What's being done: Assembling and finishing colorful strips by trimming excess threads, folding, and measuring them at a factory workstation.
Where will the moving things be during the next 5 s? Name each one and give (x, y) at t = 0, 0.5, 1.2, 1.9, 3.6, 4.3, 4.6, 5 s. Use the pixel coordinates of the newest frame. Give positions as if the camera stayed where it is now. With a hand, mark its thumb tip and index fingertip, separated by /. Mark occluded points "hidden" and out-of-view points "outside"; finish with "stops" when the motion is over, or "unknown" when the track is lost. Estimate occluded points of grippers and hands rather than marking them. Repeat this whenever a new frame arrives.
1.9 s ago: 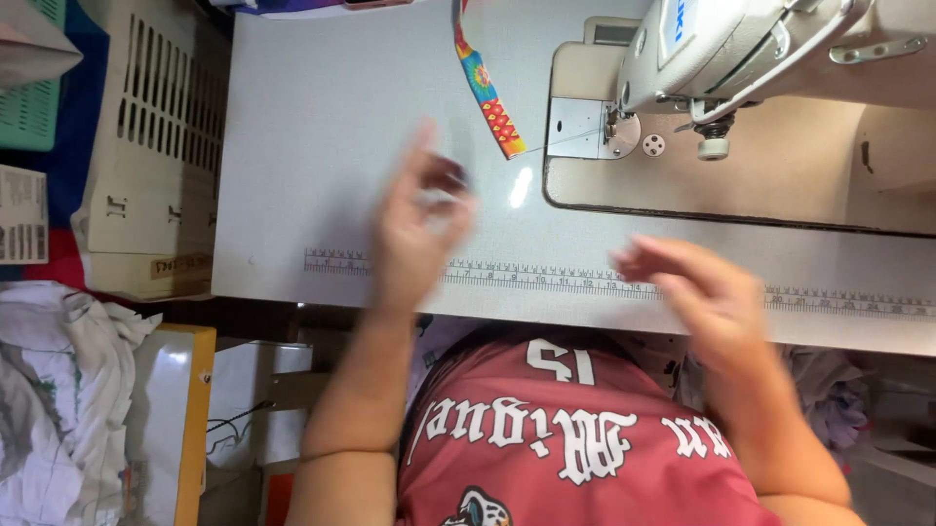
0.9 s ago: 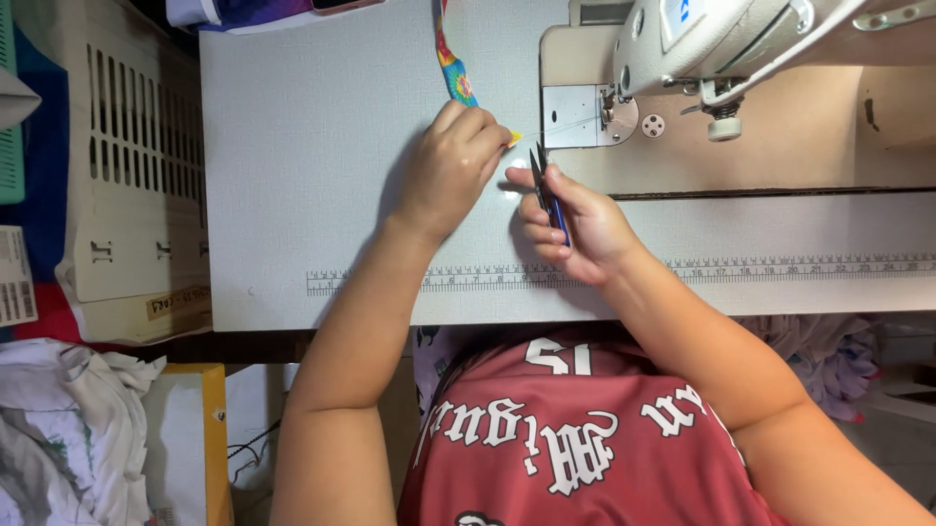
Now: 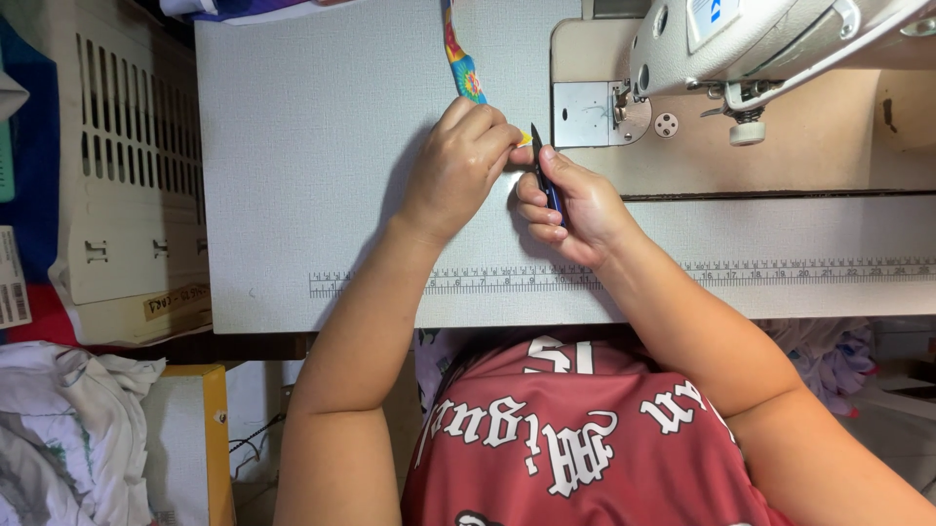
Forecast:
colorful patterned fabric strip: (459, 66) (470, 59) (486, 55) (486, 18) (672, 241) (633, 245) stops
dark blue thread snips: (547, 177) (738, 165) (763, 159) (764, 161) (772, 182) (741, 169) (739, 174) (721, 175)
left hand: (511, 139)/(516, 143) (512, 137)/(523, 136) (594, 124)/(603, 93) (512, 85)/(516, 73) (502, 291)/(507, 269) (451, 243)/(448, 232) (377, 205)/(370, 183) (394, 182)/(411, 183)
right hand: (548, 151)/(512, 156) (723, 164)/(739, 127) (761, 153)/(771, 125) (771, 161)/(768, 135) outside (727, 180)/(710, 162) (736, 179)/(748, 145) (736, 183)/(736, 145)

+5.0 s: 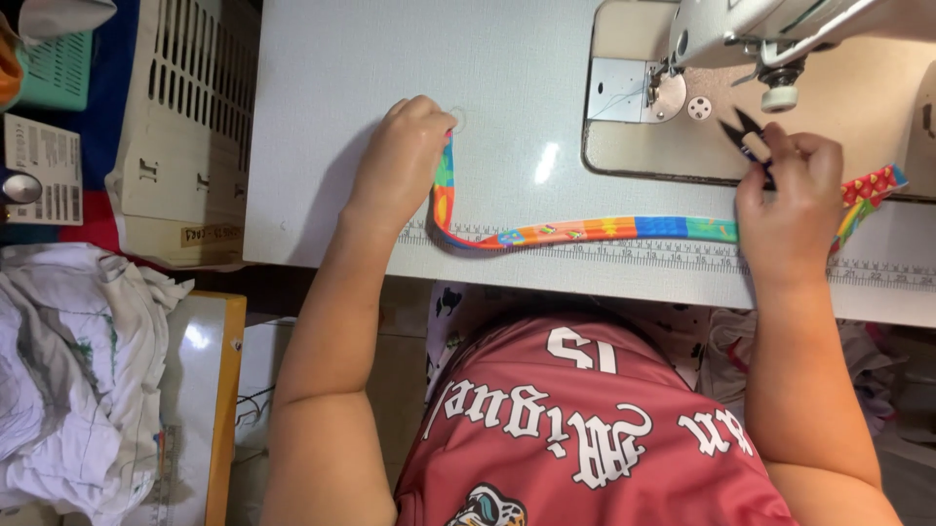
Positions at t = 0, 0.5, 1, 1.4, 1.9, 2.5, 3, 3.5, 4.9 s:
colorful patterned fabric strip: (655, 226) (678, 230) (575, 236) (574, 234) (572, 234) (569, 230) (649, 222) (675, 222) (556, 225)
dark blue thread snips: (752, 146) (490, 147) (457, 139) (452, 119) (446, 118) (475, 114) (486, 168) (445, 112) (446, 101)
left hand: (433, 136)/(449, 139) (437, 123)/(435, 122) (432, 121)/(431, 120) (424, 114)/(426, 115) (421, 115)/(425, 117) (364, 109)/(362, 60) (422, 130)/(419, 131) (423, 136)/(418, 142) (417, 101)/(414, 101)
right hand: (766, 169)/(770, 128) (500, 160)/(493, 131) (474, 153)/(468, 129) (470, 134)/(462, 109) (464, 128)/(452, 107) (467, 148)/(480, 111) (498, 185)/(487, 179) (449, 133)/(456, 107) (457, 114)/(450, 90)

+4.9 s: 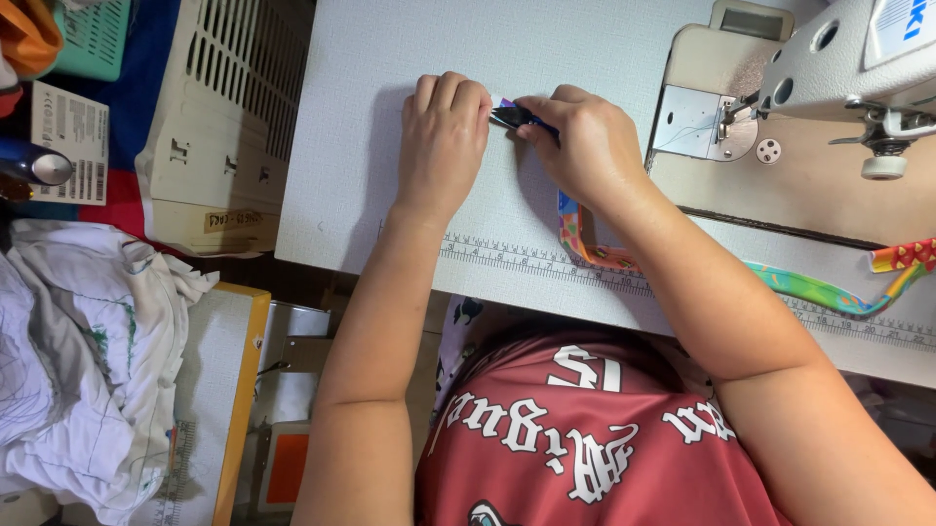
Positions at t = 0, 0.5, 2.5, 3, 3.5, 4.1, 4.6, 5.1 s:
colorful patterned fabric strip: (622, 260) (622, 262) hidden hidden hidden outside stops
dark blue thread snips: (524, 118) (524, 119) (712, 100) stops
left hand: (484, 109)/(483, 111) (478, 101)/(475, 107) (780, 410)/(844, 397) (806, 366)/(853, 351) (804, 360)/(835, 346) (793, 373)/(835, 364) (791, 371)/(827, 370) (787, 371)/(825, 370)

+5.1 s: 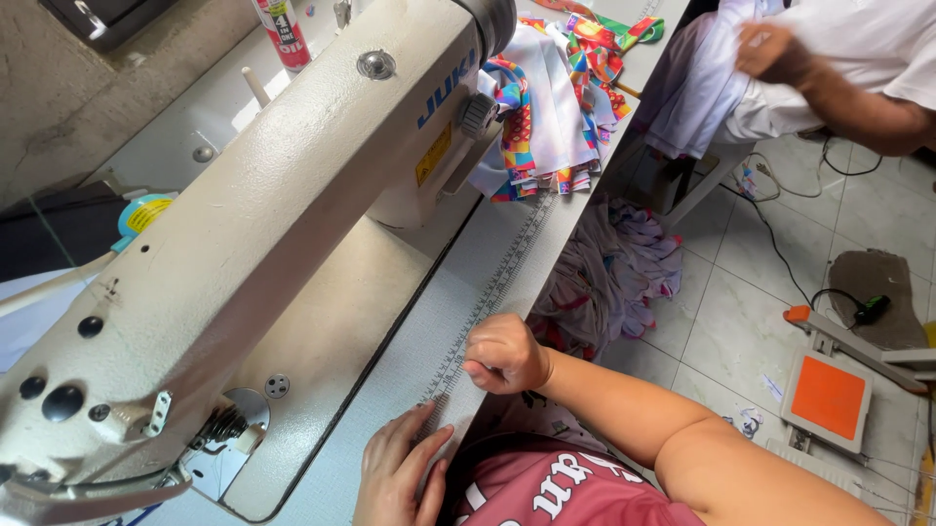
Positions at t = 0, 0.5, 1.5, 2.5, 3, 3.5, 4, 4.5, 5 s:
colorful patterned fabric strip: (622, 28) (622, 28) (622, 28) (622, 28) (622, 28) (609, 17) (600, 8) (544, 13) (544, 13)
left hand: (443, 463)/(451, 432) (441, 464)/(451, 433) (442, 462)/(452, 432) (442, 462)/(452, 432) (443, 459)/(449, 429) (442, 448)/(448, 427) (443, 437)/(452, 420) (441, 460)/(448, 432) (440, 464)/(450, 433)
right hand: (467, 366)/(477, 366) (470, 362)/(471, 362) (473, 362)/(471, 360) (473, 362)/(470, 361) (571, 221)/(552, 237) (640, 48)/(634, 9) outside (479, 362)/(455, 357) (437, 412)/(424, 403)

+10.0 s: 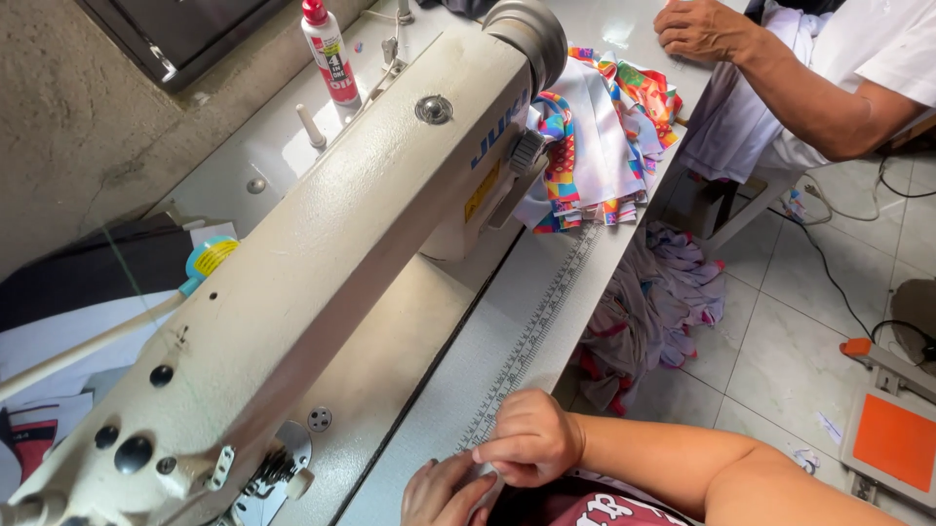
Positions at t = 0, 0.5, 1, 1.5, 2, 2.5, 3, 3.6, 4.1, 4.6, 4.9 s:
left hand: (487, 502)/(490, 481) (486, 482)/(487, 481) (489, 489)/(491, 481) (487, 506)/(493, 480) stops

